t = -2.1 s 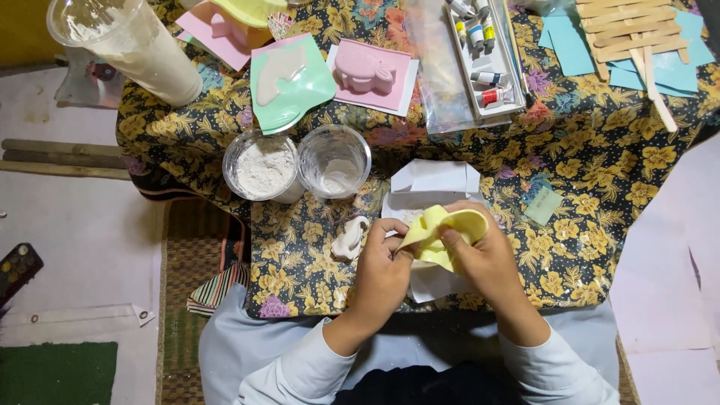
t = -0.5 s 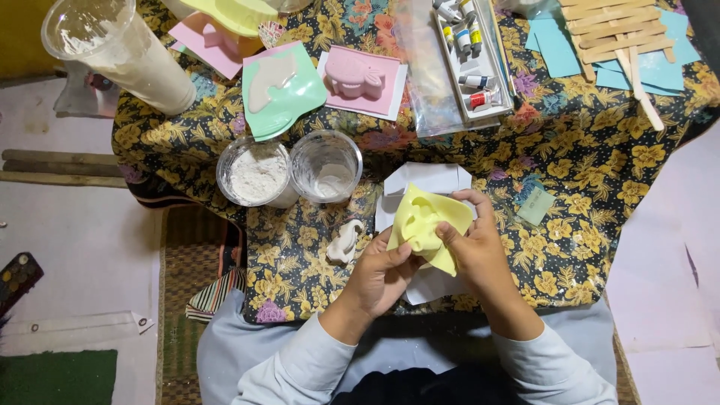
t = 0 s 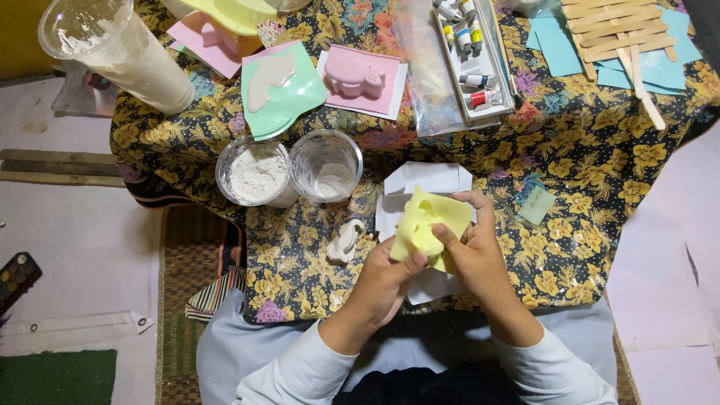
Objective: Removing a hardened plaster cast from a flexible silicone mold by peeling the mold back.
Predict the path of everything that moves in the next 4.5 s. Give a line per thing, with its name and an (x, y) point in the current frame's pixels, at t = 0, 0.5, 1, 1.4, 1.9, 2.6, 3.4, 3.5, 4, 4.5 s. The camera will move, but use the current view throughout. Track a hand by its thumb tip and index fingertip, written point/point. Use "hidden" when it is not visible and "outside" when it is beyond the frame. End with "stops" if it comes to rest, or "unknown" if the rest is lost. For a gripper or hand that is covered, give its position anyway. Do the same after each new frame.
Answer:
yellow silicone mold: (429, 228) (413, 215) (433, 225) (430, 234) (433, 255) (418, 232) (425, 256) (426, 264) (415, 263) (421, 244)
left hand: (423, 254)/(430, 242) (394, 231)/(411, 224) (418, 251)/(426, 244) (396, 230)/(391, 235) (420, 249)/(426, 248) (406, 245)/(410, 232) (413, 260)/(409, 252) (409, 258)/(405, 248) (393, 248)/(391, 241) (403, 245)/(393, 223)
right hand: (440, 224)/(457, 194) (438, 313)/(436, 250) (437, 239)/(457, 185) (438, 242)/(438, 209) (443, 244)/(436, 247) (527, 356)/(565, 276) (445, 231)/(457, 179) (468, 247)/(436, 200) (427, 289)/(429, 271) (448, 260)/(447, 245)

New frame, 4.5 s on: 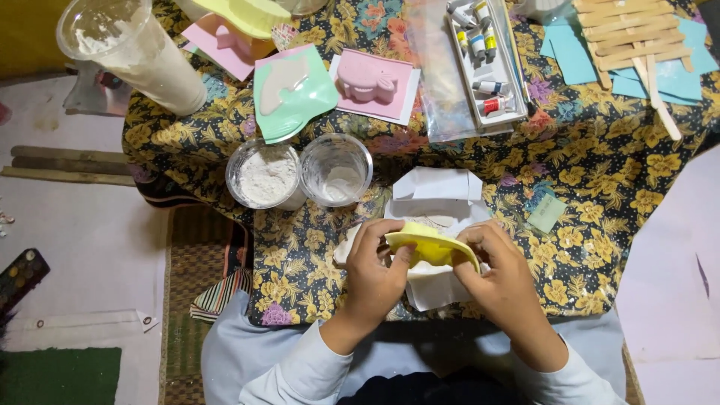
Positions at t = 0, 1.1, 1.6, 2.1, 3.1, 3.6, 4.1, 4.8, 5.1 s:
yellow silicone mold: (431, 246) (441, 234) (440, 234) (490, 176) (323, 59) (242, 3) stops
white plaster cast: (347, 244) (347, 244) (347, 244) (347, 244) (347, 244) (360, 225) (365, 227) (404, 234) (422, 236)
left hand: (412, 247)/(403, 224) (422, 258)/(416, 243) (419, 264)/(405, 232) (356, 247)/(359, 241) (318, 252)/(321, 257) (369, 227)/(345, 219) (371, 236)/(351, 226) (417, 244)/(389, 207) (414, 249)/(410, 223)
right hand: (457, 263)/(456, 248) (435, 265)/(444, 236) (439, 263)/(450, 234) (499, 186)/(509, 168) unknown

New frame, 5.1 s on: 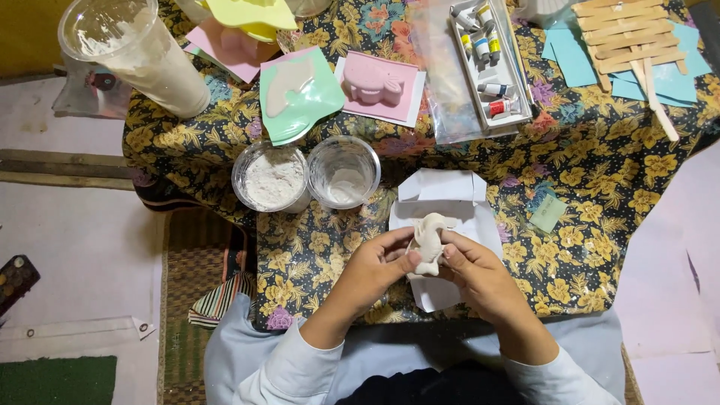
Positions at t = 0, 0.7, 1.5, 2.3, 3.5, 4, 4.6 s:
white plaster cast: (428, 244) (426, 233) (420, 234) (401, 222) (401, 225) (407, 230) (419, 243)
wooden craft stick: (445, 245) (445, 245) (445, 245) (430, 234) (443, 233) (434, 236) (455, 249)
left hand: (422, 258)/(416, 231) (432, 252)/(419, 227) (422, 250)/(414, 226) (410, 240)/(399, 217) (407, 239)/(391, 198) (413, 248)/(399, 206) (421, 263)/(410, 216)
right hand: (452, 249)/(434, 232) (441, 248)/(437, 247) (450, 242)/(445, 238) (447, 251)/(445, 239) (455, 237)/(445, 231) (455, 237)/(434, 235) (440, 263)/(434, 256)

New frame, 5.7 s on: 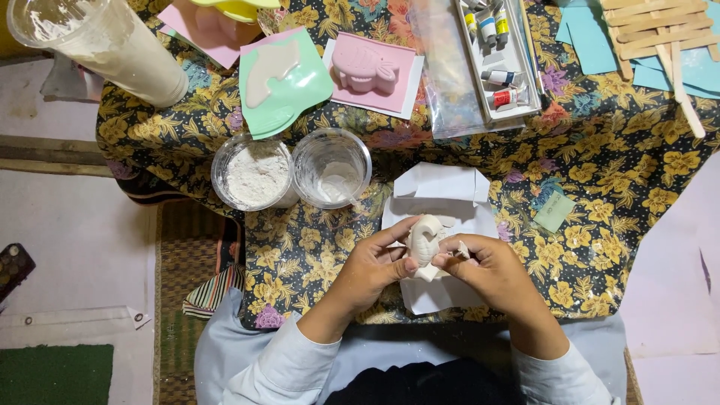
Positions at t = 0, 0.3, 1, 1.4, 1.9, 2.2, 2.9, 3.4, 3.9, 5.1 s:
white plaster cast: (424, 245) (423, 244) (427, 250) (429, 253) (435, 256) (434, 257) (424, 255) (420, 261) (423, 263) (421, 258)
wooden craft stick: (461, 250) (472, 240) (478, 245) (478, 241) (482, 246) (477, 247) (499, 245) (496, 299) (487, 294) (516, 259)
left hand: (420, 262)/(418, 215) (416, 254)/(419, 215) (427, 266)/(421, 221) (423, 265)/(424, 222) (432, 273)/(430, 222) (436, 280)/(430, 226) (430, 275)/(422, 222) (427, 285)/(421, 234) (429, 291)/(426, 236) (430, 292)/(413, 238)
right hand: (441, 264)/(435, 263) (453, 247)/(446, 249) (445, 248)/(438, 250) (455, 243)/(442, 240) (452, 247)/(443, 247) (450, 247)/(441, 244) (488, 236)/(462, 235) (457, 275)/(464, 277) (458, 278)/(467, 279) (500, 254)/(503, 243)

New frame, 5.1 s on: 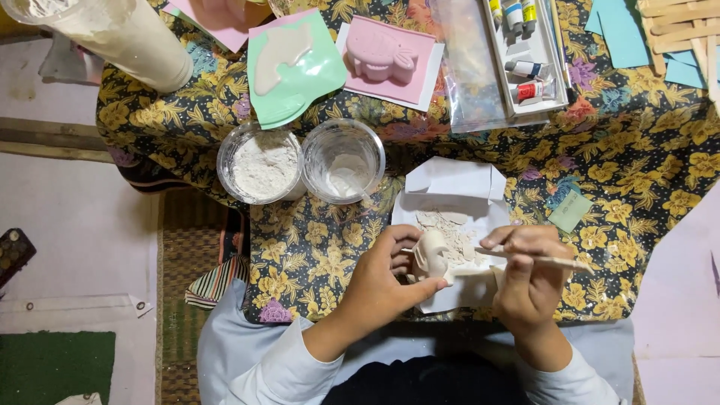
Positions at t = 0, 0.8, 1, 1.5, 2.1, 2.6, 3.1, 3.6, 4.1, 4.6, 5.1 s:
white plaster cast: (432, 255) (451, 239) (429, 244) (433, 254) (431, 251) (430, 248) (429, 232) (434, 241) (415, 246) (413, 247) (419, 254)
wooden craft stick: (534, 260) (517, 254) (500, 256) (501, 255) (504, 251) (505, 256) (508, 234) (494, 233) (488, 235) (473, 229) (461, 246)
left hand: (441, 291)/(425, 234) (435, 281)/(410, 213) (426, 258)/(415, 230) (435, 269)/(422, 230) (430, 261)/(421, 222) (426, 257)/(417, 220) (413, 235)/(408, 211) (446, 259)/(417, 227) (430, 255)/(403, 226) (423, 258)/(397, 229) (436, 269)/(405, 236)
right hand: (517, 254)/(521, 243) (474, 254)/(474, 226) (469, 264)/(456, 238) (460, 251)/(453, 253) (470, 242)/(456, 242) (467, 243)/(456, 248) (481, 235)/(472, 212) (507, 245)/(478, 230) (500, 242)/(467, 228) (483, 242)/(468, 220) (467, 257)/(452, 242)

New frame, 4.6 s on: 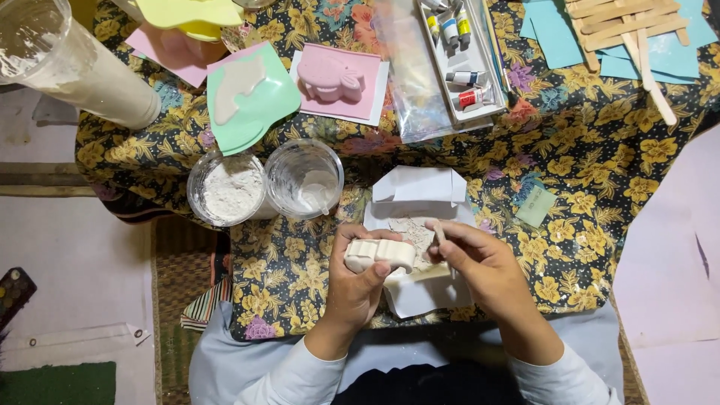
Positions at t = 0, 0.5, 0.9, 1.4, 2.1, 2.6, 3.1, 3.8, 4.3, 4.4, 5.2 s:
white plaster cast: (379, 254) (384, 260) (381, 257) (384, 260) (397, 241) (376, 239) (392, 246) stops
wooden craft stick: (438, 233) (426, 250) (427, 249) (426, 253) (447, 292) (433, 239) (411, 240) stops
left hand: (386, 264)/(366, 238) (399, 274)/(371, 245) (396, 272)/(370, 243) (395, 275)/(370, 244) (380, 262)/(382, 215) (376, 240)/(375, 206) (391, 248)/(397, 211) (393, 251)/(401, 216) stops
right hand: (447, 245)/(433, 225) (431, 260)/(418, 247) (432, 259)/(424, 243) (433, 261)/(419, 251) (403, 279)/(422, 255) (440, 254)/(432, 230) (425, 259)/(417, 239) (427, 259)/(421, 242) stops

